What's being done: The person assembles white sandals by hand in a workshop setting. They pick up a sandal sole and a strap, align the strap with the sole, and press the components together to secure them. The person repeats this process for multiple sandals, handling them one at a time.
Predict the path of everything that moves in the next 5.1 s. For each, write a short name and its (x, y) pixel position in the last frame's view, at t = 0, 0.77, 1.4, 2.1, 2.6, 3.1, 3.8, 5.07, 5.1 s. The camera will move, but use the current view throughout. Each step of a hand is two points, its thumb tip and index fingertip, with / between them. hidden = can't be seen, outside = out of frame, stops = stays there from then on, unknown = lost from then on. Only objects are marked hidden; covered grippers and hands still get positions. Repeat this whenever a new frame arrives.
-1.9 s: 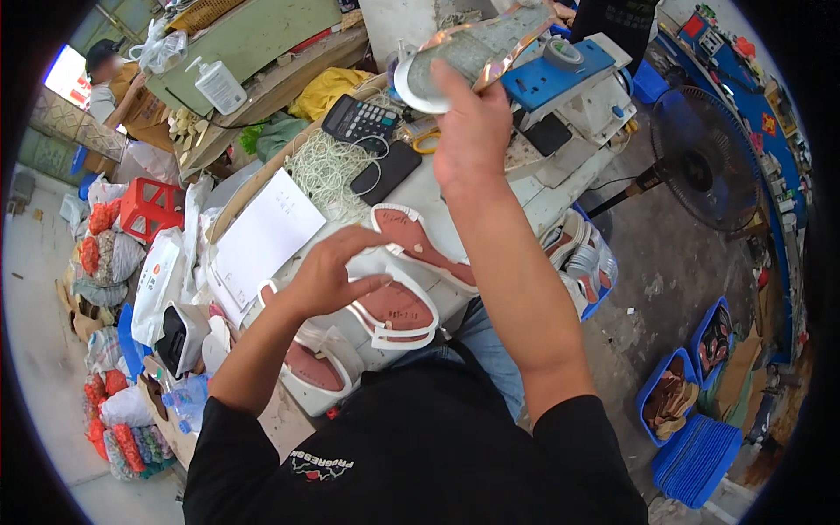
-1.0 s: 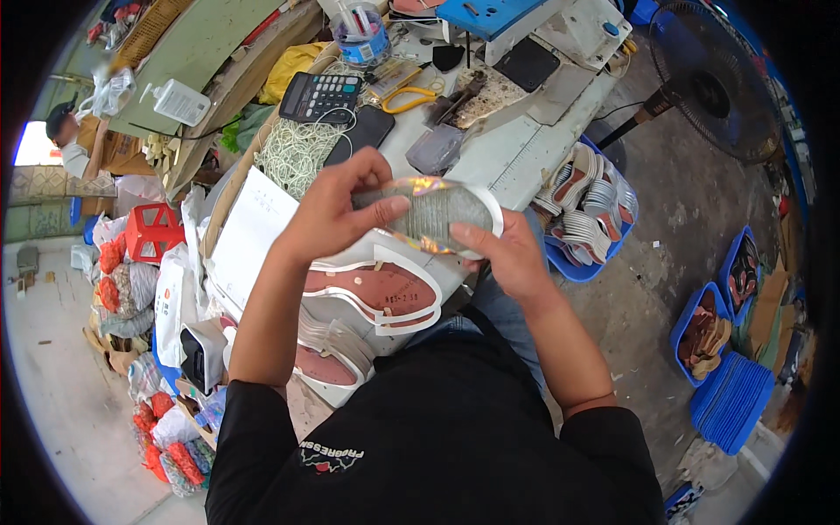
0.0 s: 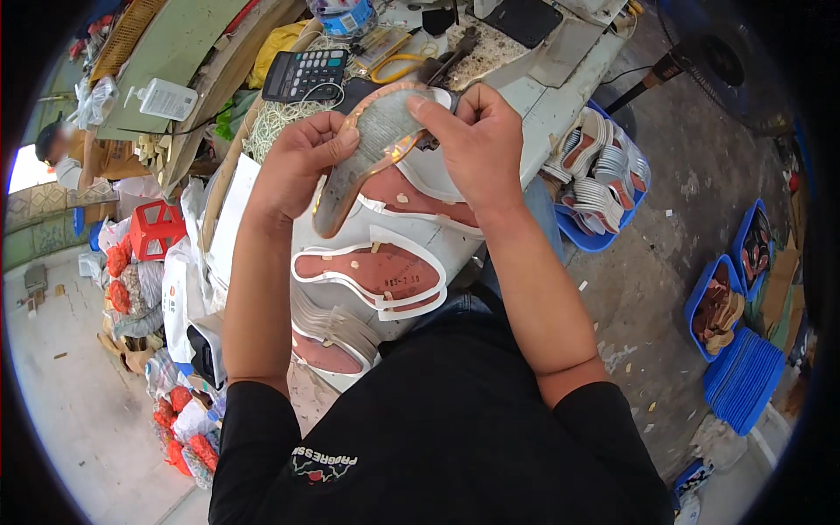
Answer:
grey insole with shiny gold trim: (374, 147) (425, 169) (414, 164) (414, 223) (662, 39) outside hidden hidden hidden
red insole with white trim: (371, 270) (371, 270) (371, 270) (371, 270) (371, 270) (348, 282) (341, 280) (378, 261) (379, 260)
left hand: (356, 131)/(356, 135) (417, 142)/(427, 137) (399, 151)/(404, 137) (400, 259)/(403, 235) (351, 294)/(347, 243) (336, 289)/(329, 257) (352, 280)/(341, 250) (389, 276)/(408, 243) (387, 274)/(404, 242)
right hand: (418, 105)/(462, 133) (442, 178)/(446, 200) (438, 186)/(446, 208) (430, 267)/(422, 214) (656, 62)/(643, 55) outside outside (427, 231)/(415, 225) (423, 227)/(412, 224)

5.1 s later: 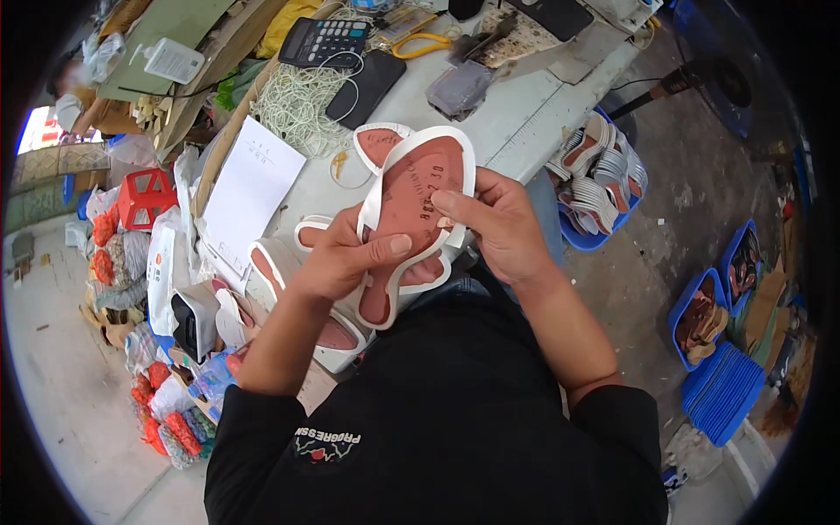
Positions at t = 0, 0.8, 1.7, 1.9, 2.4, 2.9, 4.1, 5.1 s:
red insole with white trim: (407, 220) (427, 219) (448, 155) (455, 111) (424, 85) (406, 121) (425, 168) (375, 208)
left hand: (405, 240)/(421, 211) (425, 275)/(423, 241) (411, 154)/(404, 140) (424, 98)/(415, 92) (381, 73)/(382, 73) (364, 113)/(368, 114) (417, 178)/(424, 162) (348, 223)/(348, 194)
right hand: (446, 196)/(432, 194) (467, 264)/(482, 266) (502, 150)/(482, 154) (512, 121)/(490, 123) (463, 83)/(470, 93) (444, 74)/(492, 108) (452, 190)/(464, 202) (427, 259)/(423, 188)

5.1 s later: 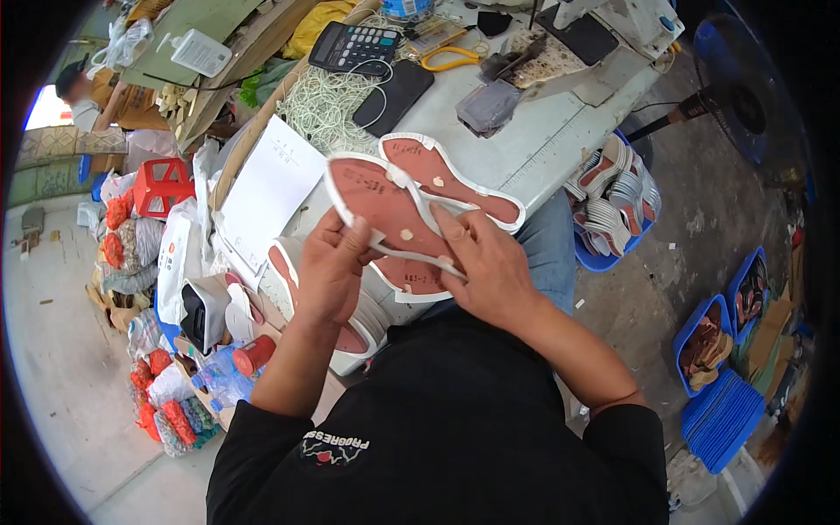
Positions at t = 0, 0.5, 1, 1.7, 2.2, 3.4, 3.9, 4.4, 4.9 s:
red insole with white trim: (398, 217) (435, 172) stops
red insole with white trim: (409, 274) (398, 261) (414, 272) (429, 242) (418, 226) (423, 249) (583, 300) (676, 347) (752, 437)
left hand: (369, 229)/(370, 201) (362, 263)/(375, 233) (391, 272)/(390, 236) (403, 250)/(401, 228) (415, 245)/(431, 227) (416, 265)/(433, 234) (566, 340)/(574, 325) (657, 376)/(636, 379) (744, 443)/(729, 445)
right hand: (443, 269)/(444, 200) (451, 233)/(462, 188) (425, 238)/(424, 246) (467, 235)/(460, 205) (472, 236)/(472, 258) (486, 236)/(463, 235) (619, 283)/(605, 267) (697, 356)/(693, 344) (745, 448)/(745, 440)

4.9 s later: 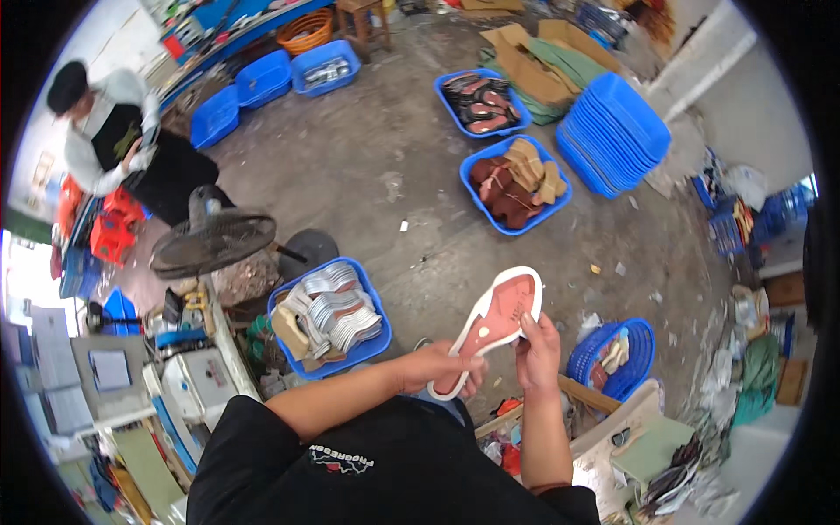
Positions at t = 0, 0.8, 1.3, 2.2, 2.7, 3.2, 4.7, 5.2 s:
red insole with white trim: (492, 327) (440, 34) outside outside outside outside hidden hidden
left hand: (479, 358)/(481, 368) (435, 45)/(442, 56) outside/(423, 4) outside outside outside unknown
right hand: (523, 315)/(517, 307) (461, 28)/(455, 33) outside outside outside outside (343, 205)/(317, 212) (326, 213)/(301, 202)

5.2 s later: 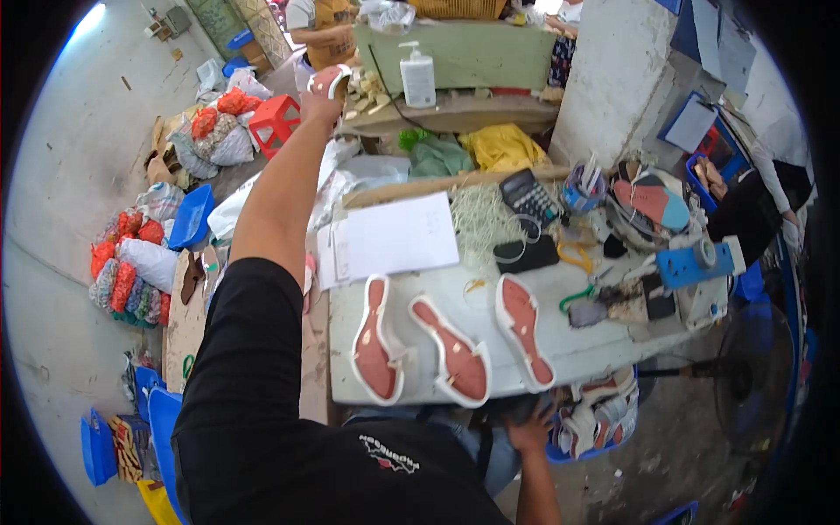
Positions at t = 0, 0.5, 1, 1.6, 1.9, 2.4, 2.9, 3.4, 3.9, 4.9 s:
red insole with white trim: (328, 83) (321, 109) (329, 115) (318, 124) (313, 129) (317, 137) (315, 145) (331, 146) (380, 151) (462, 273)
left hand: (332, 105)/(308, 100) (332, 117)/(315, 116) (325, 103)/(330, 104) (320, 128)/(312, 125) (318, 136)/(310, 134) (322, 141)/(315, 139) (320, 150)/(316, 149) (339, 158)/(331, 153) (381, 191)/(371, 174) (424, 325)/(418, 303)
right hand: (502, 417)/(538, 400) (504, 441)/(531, 423) (507, 439)/(533, 422) (504, 438)/(532, 422) (505, 436)/(533, 419) (504, 436)/(533, 421) (504, 436)/(533, 420) (506, 434)/(534, 416) (508, 434)/(530, 418) (505, 435)/(527, 419)

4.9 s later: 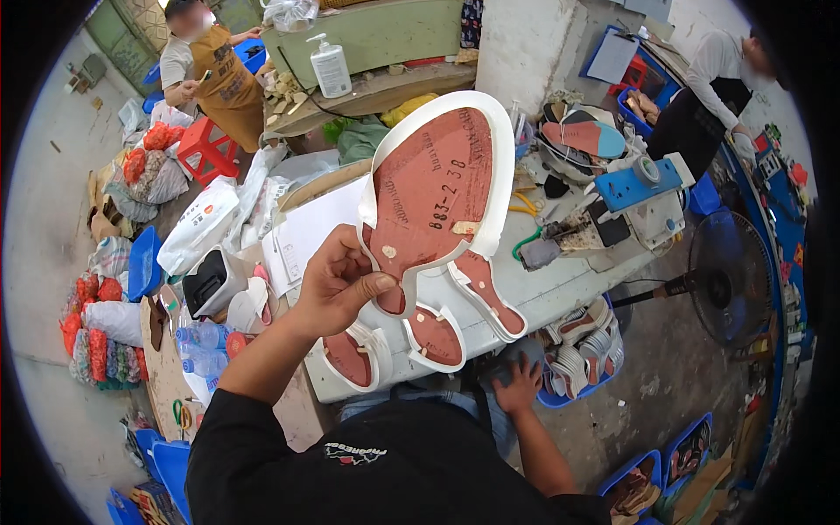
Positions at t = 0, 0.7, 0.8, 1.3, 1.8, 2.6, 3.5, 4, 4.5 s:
red insole with white trim: (423, 203) (438, 229) (442, 227) (434, 226) (365, 220) stops
red insole with white trim: (433, 333) (433, 333) (433, 333) (433, 333) (433, 333) (433, 333) (418, 354) (432, 350) (445, 341)
left hand: (388, 280)/(374, 254) (405, 293)/(391, 272) (412, 293)/(398, 270) (409, 268)/(405, 250) (351, 234)/(352, 224) (394, 322)/(415, 300) (398, 352)/(416, 327) (419, 344)/(432, 318) (436, 331)/(443, 309)
right hand: (494, 383)/(511, 362) (492, 383)/(509, 363) (492, 382)/(509, 362) (501, 389)/(517, 369) (509, 391)/(526, 372) (505, 389)/(521, 371) (443, 371)/(442, 357) (454, 325)/(455, 331) (479, 352)/(483, 334)

